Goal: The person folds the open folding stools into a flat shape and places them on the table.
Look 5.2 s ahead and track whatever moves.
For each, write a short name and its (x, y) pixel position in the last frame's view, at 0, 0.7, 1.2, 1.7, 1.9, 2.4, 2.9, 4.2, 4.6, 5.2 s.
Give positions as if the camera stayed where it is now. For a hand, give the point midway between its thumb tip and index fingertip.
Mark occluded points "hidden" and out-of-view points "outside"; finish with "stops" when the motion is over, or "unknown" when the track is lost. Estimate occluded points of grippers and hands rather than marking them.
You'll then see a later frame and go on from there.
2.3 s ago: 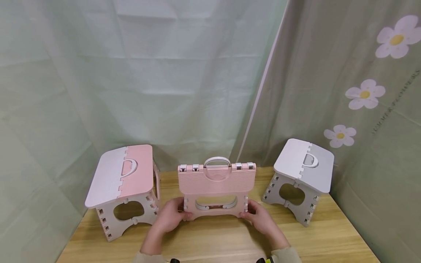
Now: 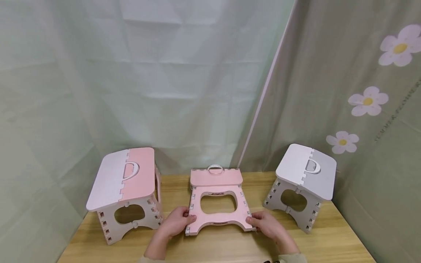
left hand: (187, 216) (187, 216) (188, 217) (186, 215) (186, 215) (187, 217) (185, 211) (187, 203) (195, 203) (201, 202)
right hand: (239, 220) (239, 221) (239, 220) (239, 220) (239, 220) (240, 221) (241, 217) (269, 220) (310, 225) (309, 209)

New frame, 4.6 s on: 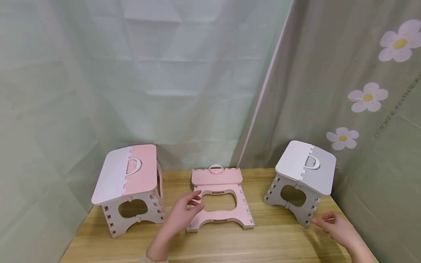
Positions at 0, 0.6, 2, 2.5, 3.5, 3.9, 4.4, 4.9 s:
left hand: (196, 198) (201, 197) (244, 206) (257, 206) (272, 207) stops
right hand: (309, 220) (308, 204) (295, 211) (285, 212) (276, 212) (276, 210) (297, 205) (331, 201)

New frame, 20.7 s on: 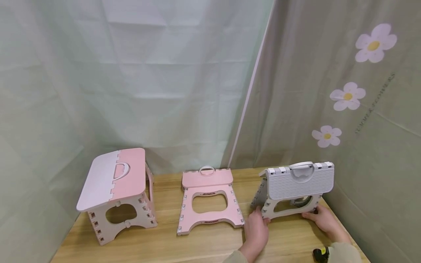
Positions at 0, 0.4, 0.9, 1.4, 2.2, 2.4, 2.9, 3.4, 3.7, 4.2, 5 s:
gray and white folding stool: (295, 191) (296, 191) (296, 192) (296, 191) (296, 192) (297, 192) (298, 193) (299, 194) (295, 191) (289, 187) (281, 190)
left hand: (260, 216) (261, 217) (261, 216) (257, 205) (258, 202) (260, 204) (261, 208) (261, 208) (260, 206) (258, 205) (253, 201)
right hand: (298, 210) (297, 211) (299, 210) (304, 204) stops

